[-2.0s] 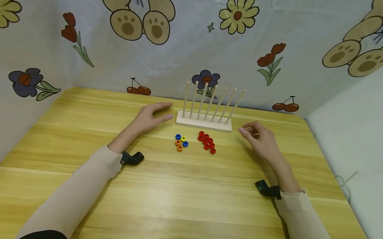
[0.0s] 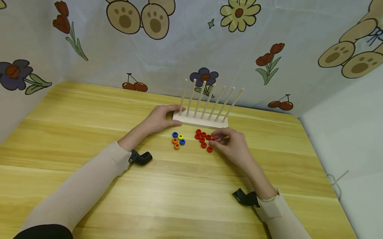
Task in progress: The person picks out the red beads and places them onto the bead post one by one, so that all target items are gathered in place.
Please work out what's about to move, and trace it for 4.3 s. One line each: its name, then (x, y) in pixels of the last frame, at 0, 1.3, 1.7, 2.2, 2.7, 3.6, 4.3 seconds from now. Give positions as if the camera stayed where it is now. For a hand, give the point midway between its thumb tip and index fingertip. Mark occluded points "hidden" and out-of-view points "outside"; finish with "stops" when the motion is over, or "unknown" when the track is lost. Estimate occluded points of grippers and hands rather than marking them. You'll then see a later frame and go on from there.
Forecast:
red bead: (213, 139) (242, 89) (223, 121) stops
red bead: (208, 137) (208, 137) (208, 137) (208, 137) (208, 137) (210, 136) (226, 123)
right hand: (213, 140) (245, 86) (244, 91) (240, 113) (216, 131) (211, 137) (225, 123)

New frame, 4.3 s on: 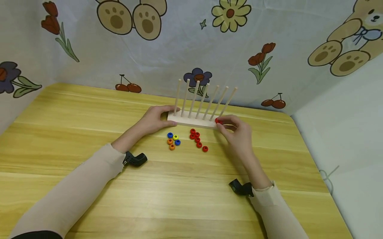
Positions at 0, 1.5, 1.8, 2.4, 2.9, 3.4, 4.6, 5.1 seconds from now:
red bead: (220, 122) (237, 84) (236, 87) (236, 88) (219, 118) stops
red bead: (197, 135) (197, 135) (197, 135) (197, 135) (197, 135) (197, 135) (204, 132) (220, 117)
right hand: (220, 122) (242, 83) (239, 85) (239, 87) (239, 89) (225, 112) (203, 135) (221, 116)

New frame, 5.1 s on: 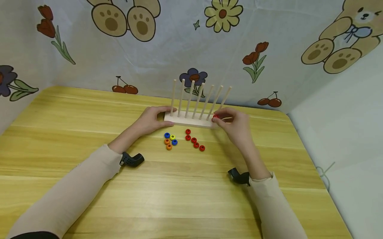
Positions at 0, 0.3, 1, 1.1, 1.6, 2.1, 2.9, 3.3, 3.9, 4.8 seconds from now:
red bead: (216, 116) (235, 96) (228, 89) (228, 90) (217, 114) stops
red bead: (188, 131) (188, 131) (188, 131) (188, 131) (188, 131) (188, 131) (190, 131) (203, 116) (224, 97) (232, 86)
right hand: (217, 115) (237, 93) (230, 85) (230, 86) (222, 89) (189, 121) (189, 133) (203, 117) (226, 97) (235, 86)

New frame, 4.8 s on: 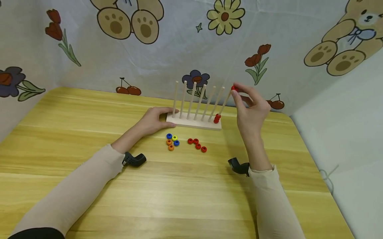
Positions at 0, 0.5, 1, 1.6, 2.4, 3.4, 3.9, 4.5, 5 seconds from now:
red bead: (233, 88) (231, 90) (224, 103) (220, 112) stops
red bead: (203, 149) (203, 149) (203, 149) (203, 149) (203, 149) (211, 132) (225, 118) (240, 85) (233, 86)
right hand: (237, 87) (234, 88) (225, 100) (219, 121) (203, 146) (213, 133) (227, 118) (243, 84) (235, 84)

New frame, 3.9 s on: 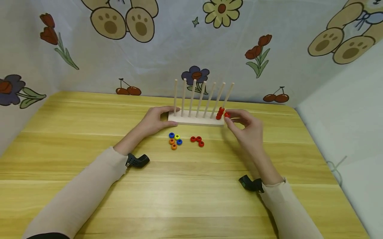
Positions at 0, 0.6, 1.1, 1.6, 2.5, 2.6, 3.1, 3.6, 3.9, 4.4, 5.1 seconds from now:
red bead: (227, 115) (241, 81) (233, 82) (223, 106) stops
red bead: (201, 144) (201, 144) (201, 144) (201, 144) (201, 144) (201, 144) (201, 144) (201, 144) (201, 143) (204, 137) (211, 123)
right hand: (229, 115) (243, 80) (235, 80) (241, 79) (242, 96) (241, 99) (219, 113) (204, 138) (201, 141) (203, 139) (211, 124)

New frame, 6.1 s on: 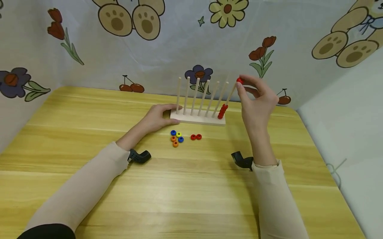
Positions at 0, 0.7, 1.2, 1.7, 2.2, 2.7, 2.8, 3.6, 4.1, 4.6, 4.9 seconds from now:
red bead: (239, 80) (227, 103) (227, 103) (227, 103) (227, 103) (227, 103) (227, 103) (227, 103) (227, 103) (227, 103) hidden
red bead: (199, 137) (199, 137) (199, 137) (199, 137) (199, 137) (200, 138) (200, 138) (203, 134) (204, 132) (215, 119) (227, 104)
right hand: (242, 79) (237, 86) (232, 106) (207, 126) (199, 138) (199, 140) (199, 139) (201, 136) (203, 133) (214, 119) (229, 104)

